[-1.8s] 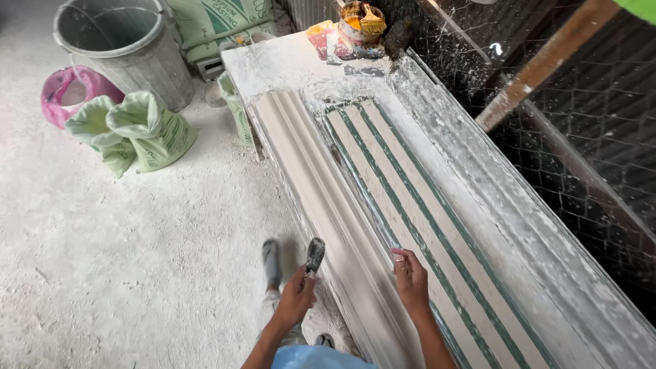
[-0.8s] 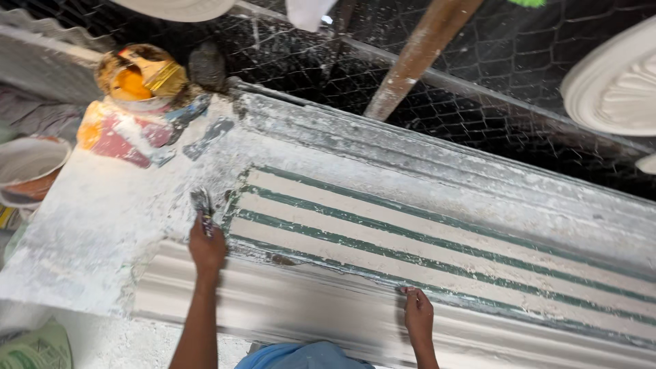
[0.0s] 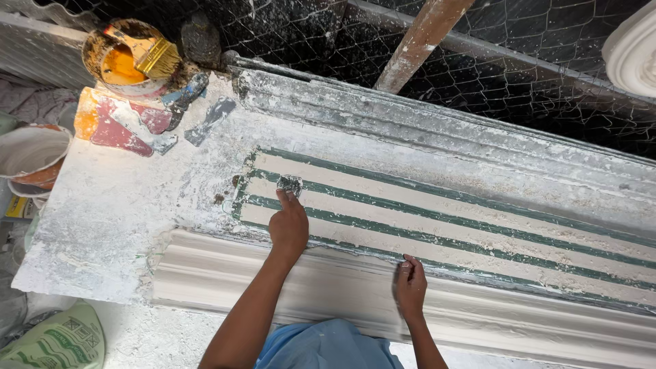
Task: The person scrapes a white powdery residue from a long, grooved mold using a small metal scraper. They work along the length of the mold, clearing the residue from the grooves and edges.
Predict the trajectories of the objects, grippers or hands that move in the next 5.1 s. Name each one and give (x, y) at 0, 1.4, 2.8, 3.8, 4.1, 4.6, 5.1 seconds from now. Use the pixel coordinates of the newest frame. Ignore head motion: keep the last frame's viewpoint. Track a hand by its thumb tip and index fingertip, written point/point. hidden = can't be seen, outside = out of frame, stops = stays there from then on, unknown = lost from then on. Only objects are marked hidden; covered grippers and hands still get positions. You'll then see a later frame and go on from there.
small metal scraper with purple and yellow handle: (289, 190) (267, 171) (282, 168) (259, 298) (290, 326) (251, 301) (156, 236)
long green mold with plaster-filled grooves: (456, 231) (521, 250) (545, 235) (454, 244) stops
left hand: (294, 225)/(286, 194) (274, 174)/(253, 173) (281, 179)/(252, 184) (268, 296)/(260, 284) (295, 327)/(283, 311) (262, 302)/(251, 282) (174, 248)/(158, 228)
right hand: (405, 263)/(404, 256) (511, 259)/(524, 261) (551, 256)/(562, 256) (342, 294)/(338, 293) (342, 296)/(335, 293) (339, 291)/(335, 289) (331, 288)/(327, 284)

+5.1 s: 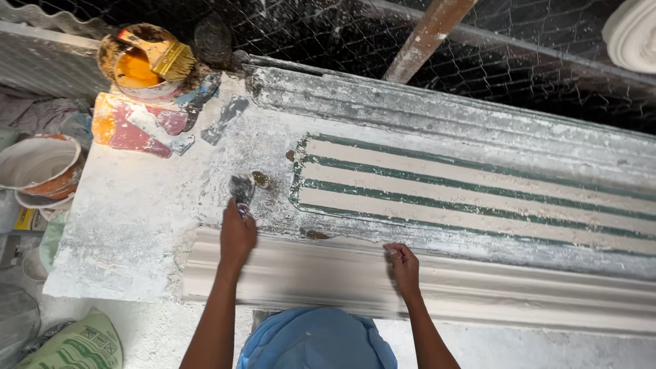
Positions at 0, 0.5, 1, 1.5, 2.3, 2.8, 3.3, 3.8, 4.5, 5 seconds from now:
small metal scraper with purple and yellow handle: (242, 199) (228, 177) (232, 171) (241, 149) (241, 149) (241, 149) (241, 149) (241, 149) (230, 161) (275, 243)
left hand: (248, 216)/(232, 197) (227, 199)/(221, 181) (227, 198)/(225, 176) (243, 169)/(241, 161) (386, 262)/(397, 234) (414, 267)/(430, 243) (381, 221)/(390, 197) (349, 227)/(346, 218) (230, 192)/(222, 170) (270, 251)/(261, 229)
right hand: (393, 251)/(387, 248) (397, 251)/(392, 247) (398, 249)/(392, 245) (397, 245)/(391, 242) (422, 221)/(398, 203) (407, 221)/(390, 204) (434, 262)/(425, 256) (415, 268)/(410, 262) (396, 256)/(392, 254) (287, 254)/(283, 232)

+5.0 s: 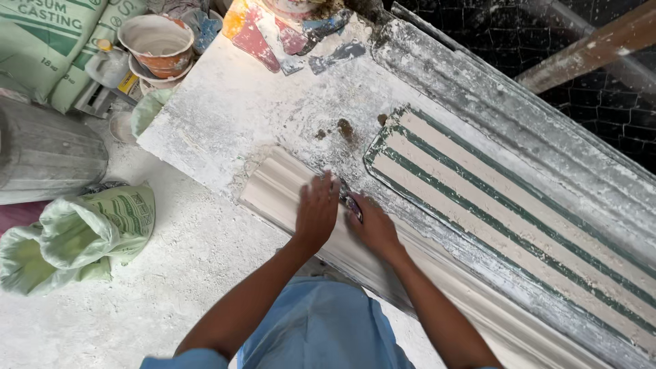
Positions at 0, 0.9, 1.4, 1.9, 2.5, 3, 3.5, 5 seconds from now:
small metal scraper with purple and yellow handle: (346, 198) (221, 117) (275, 123) (357, 175) (397, 197) (420, 203) (431, 218) (402, 198)
left hand: (332, 203)/(333, 180) (233, 138)/(238, 128) (261, 144)/(273, 127) (344, 178)/(354, 176) (373, 186)/(379, 184) (384, 198)/(399, 195) (401, 205)/(403, 202) (370, 159)/(392, 191)
right hand: (349, 213)/(353, 190) (262, 190)/(260, 157) (402, 254)/(427, 257) (455, 289)/(470, 301) (452, 288)/(471, 297) (452, 289)/(473, 297) (448, 290)/(469, 299) (446, 293)/(469, 302)

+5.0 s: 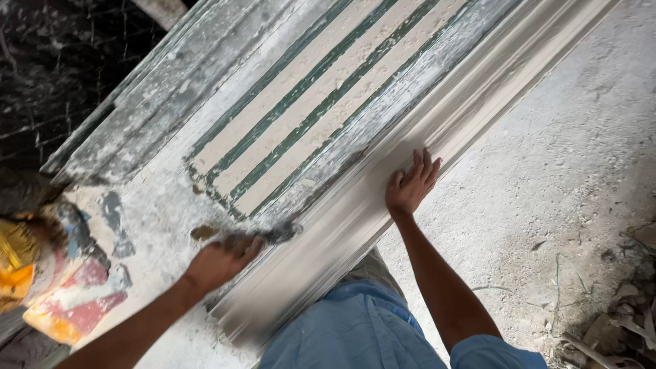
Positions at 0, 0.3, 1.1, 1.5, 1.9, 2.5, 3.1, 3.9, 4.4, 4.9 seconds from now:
small metal scraper with purple and yellow handle: (269, 237) (361, 143) (380, 127) (428, 68) (445, 57) (487, 9) outside outside outside outside
left hand: (232, 246)/(270, 231) (339, 154)/(339, 151) (357, 137)/(368, 127) (403, 76)/(413, 65) (424, 67)/(433, 55) (467, 24)/(475, 21) outside outside outside outside
right hand: (403, 171)/(418, 149) (401, 171)/(417, 150) (423, 153)/(442, 128) (522, 31)/(543, 11) (526, 32)/(537, 19) (532, 27)/(545, 7) (531, 28)/(545, 7) outside outside outside

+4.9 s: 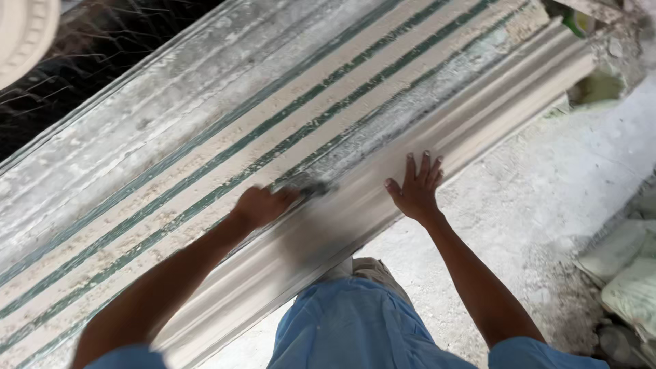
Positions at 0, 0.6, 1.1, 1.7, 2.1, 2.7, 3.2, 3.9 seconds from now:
small metal scraper with purple and yellow handle: (308, 192) (363, 148) (394, 123) (503, 41) (526, 27) (506, 91) (602, 57) (649, 45)
left hand: (280, 205)/(295, 191) (337, 155)/(350, 147) (367, 130)/(383, 119) (481, 48)/(482, 43) (501, 42)/(502, 37) (512, 106)/(504, 105) (586, 57)/(578, 57) (560, 41)/(548, 32)
right hand: (385, 183)/(410, 156) (382, 187)/(397, 161) (461, 158)/(471, 133) (517, 95)/(545, 55) (518, 97)/(546, 58) (518, 88)/(546, 64) (623, 77)/(608, 62) outside/(641, 47)

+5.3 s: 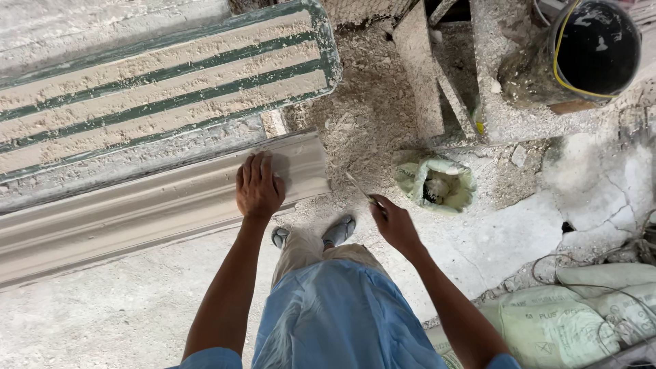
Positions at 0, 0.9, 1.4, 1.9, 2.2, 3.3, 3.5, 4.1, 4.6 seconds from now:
small metal scraper with purple and yellow handle: (366, 195) (356, 185) (331, 159) (339, 149) (320, 151) (373, 140) (368, 157) (374, 159) (289, 199)
left hand: (274, 173)/(268, 152) (279, 176)/(272, 156) (279, 177)/(272, 159) (278, 177)/(272, 161) (278, 177)/(274, 161) (283, 178)/(275, 162) (282, 178)/(277, 162) (285, 186)/(278, 169) (259, 260)/(257, 244)
right hand: (369, 205)/(369, 194) (361, 195)/(361, 187) (342, 175)/(343, 169) (345, 165)/(349, 153) (328, 168)/(331, 157) (369, 170)/(367, 166) (365, 181)/(366, 180) (366, 193)/(372, 196) (296, 229)/(309, 220)

